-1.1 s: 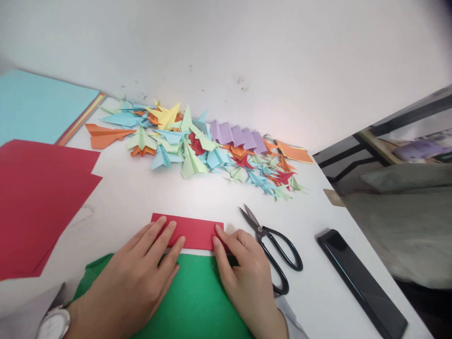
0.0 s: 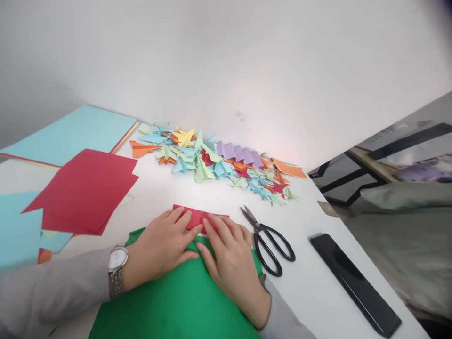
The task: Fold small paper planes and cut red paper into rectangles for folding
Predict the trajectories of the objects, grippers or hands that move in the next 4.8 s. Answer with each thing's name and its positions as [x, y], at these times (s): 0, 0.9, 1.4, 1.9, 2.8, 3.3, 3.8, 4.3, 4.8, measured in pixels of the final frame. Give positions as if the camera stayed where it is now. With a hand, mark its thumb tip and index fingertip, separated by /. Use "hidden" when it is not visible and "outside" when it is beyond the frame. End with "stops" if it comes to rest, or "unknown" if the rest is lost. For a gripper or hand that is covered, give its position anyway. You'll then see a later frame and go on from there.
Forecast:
small red paper rectangle: [201, 219] [200, 219] [200, 219] [199, 220] [195, 210] [195, 211] [195, 210] [197, 212] [200, 222]
left hand: [196, 253]/[199, 226] [195, 254]/[199, 226] [194, 252]/[198, 225] [192, 244]/[181, 222] [195, 246]/[194, 221] [194, 244]/[193, 221] [181, 226]/[191, 220] [182, 222]/[187, 221] [195, 236]/[199, 232]
right hand: [201, 240]/[202, 222] [194, 246]/[199, 228] [194, 246]/[200, 230] [197, 243]/[201, 229] [200, 234]/[201, 217] [211, 230]/[213, 220] [213, 228]/[216, 224] [214, 225]/[222, 209] [204, 235]/[197, 225]

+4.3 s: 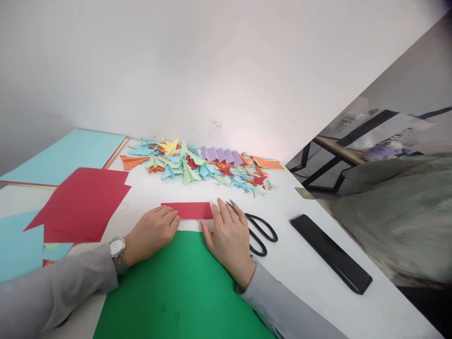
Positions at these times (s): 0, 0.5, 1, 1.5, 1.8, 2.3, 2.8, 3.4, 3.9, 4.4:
small red paper rectangle: [186, 210] [189, 218] [190, 214] [199, 209] [184, 206] [183, 211] [171, 195] [169, 198] [180, 221] [180, 221]
left hand: [174, 221]/[179, 220] [185, 230]/[189, 227] [177, 217]/[182, 217] [188, 212]/[197, 204] [198, 193]/[199, 199] [198, 197]/[195, 197] [180, 182]/[178, 182] [169, 175]/[172, 177] [197, 195]/[198, 198] [192, 190]/[192, 194]
right hand: [202, 219]/[208, 205] [193, 228]/[187, 222] [206, 218]/[195, 213] [206, 207]/[198, 215] [190, 202]/[189, 204] [188, 206]/[189, 211] [186, 216]/[185, 225] [186, 230]/[186, 240] [193, 203]/[189, 214] [187, 214]/[188, 222]

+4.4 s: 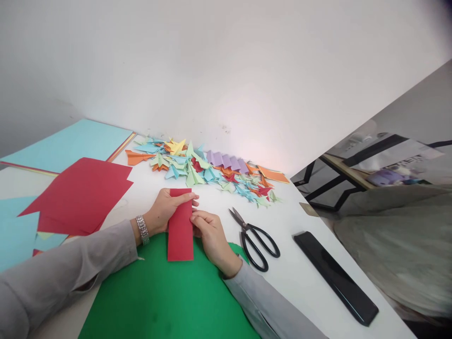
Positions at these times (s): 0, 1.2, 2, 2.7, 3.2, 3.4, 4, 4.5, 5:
small red paper rectangle: [181, 224] [173, 209] [192, 190] [190, 189] [199, 198] [198, 194] [191, 218] [190, 225] [194, 234]
left hand: [197, 193]/[196, 197] [171, 175]/[174, 174] [180, 186]/[191, 178] [192, 186]/[195, 176] [199, 205]/[199, 185] [194, 199]/[199, 189] [198, 207]/[199, 207] [196, 201]/[197, 189] [198, 202]/[195, 196]
right hand: [189, 217]/[189, 226] [191, 228]/[190, 236] [206, 207]/[204, 214] [200, 206]/[197, 210] [194, 210]/[196, 201] [204, 205]/[200, 200] [207, 204]/[205, 200] [205, 206]/[204, 201] [203, 207]/[200, 202]

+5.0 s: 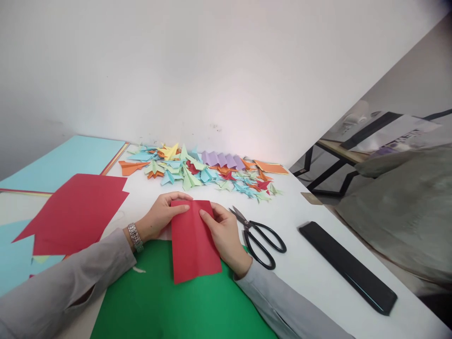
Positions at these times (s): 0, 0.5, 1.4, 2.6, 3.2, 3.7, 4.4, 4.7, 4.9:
small red paper rectangle: [194, 239] [194, 240] [197, 236] [195, 230] [193, 232] [194, 230] stops
left hand: [194, 206]/[192, 200] [195, 205]/[190, 204] [193, 203]/[192, 202] [195, 207]/[193, 203] [193, 198]/[192, 206] [185, 189]/[186, 207] [194, 202]/[196, 204] stops

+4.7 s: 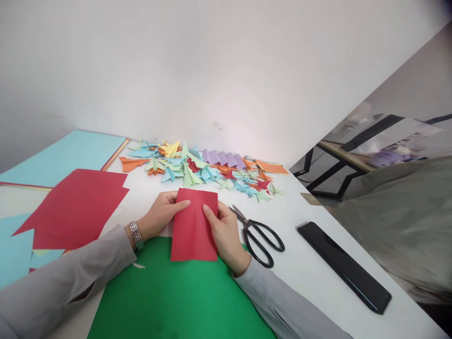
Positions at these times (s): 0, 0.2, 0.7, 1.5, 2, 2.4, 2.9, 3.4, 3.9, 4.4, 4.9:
small red paper rectangle: [195, 225] [195, 225] [195, 224] [188, 233] [187, 235] [187, 237] [188, 242] [190, 243] [192, 239] stops
left hand: [194, 201]/[195, 200] [194, 201]/[194, 202] [191, 194]/[191, 202] [189, 198]/[188, 195] [190, 194]/[188, 200] [192, 199]/[188, 197] [194, 205]/[190, 197] [195, 205]/[191, 198] [191, 197]/[189, 196] [188, 202]/[197, 197] [184, 204]/[191, 204]
right hand: [203, 204]/[200, 201] [203, 204]/[200, 200] [204, 202]/[198, 204] [199, 208]/[197, 193] [194, 214]/[184, 204] [194, 215]/[187, 202] [193, 211]/[192, 209] [190, 213]/[190, 213] [195, 208]/[192, 212] [199, 206]/[197, 201] [198, 210]/[194, 211]

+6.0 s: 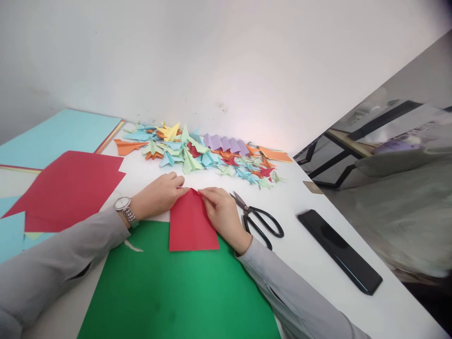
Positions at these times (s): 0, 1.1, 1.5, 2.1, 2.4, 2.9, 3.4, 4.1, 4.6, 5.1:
right hand: [204, 196]/[192, 192] [201, 205]/[189, 199] [201, 207]/[188, 202] stops

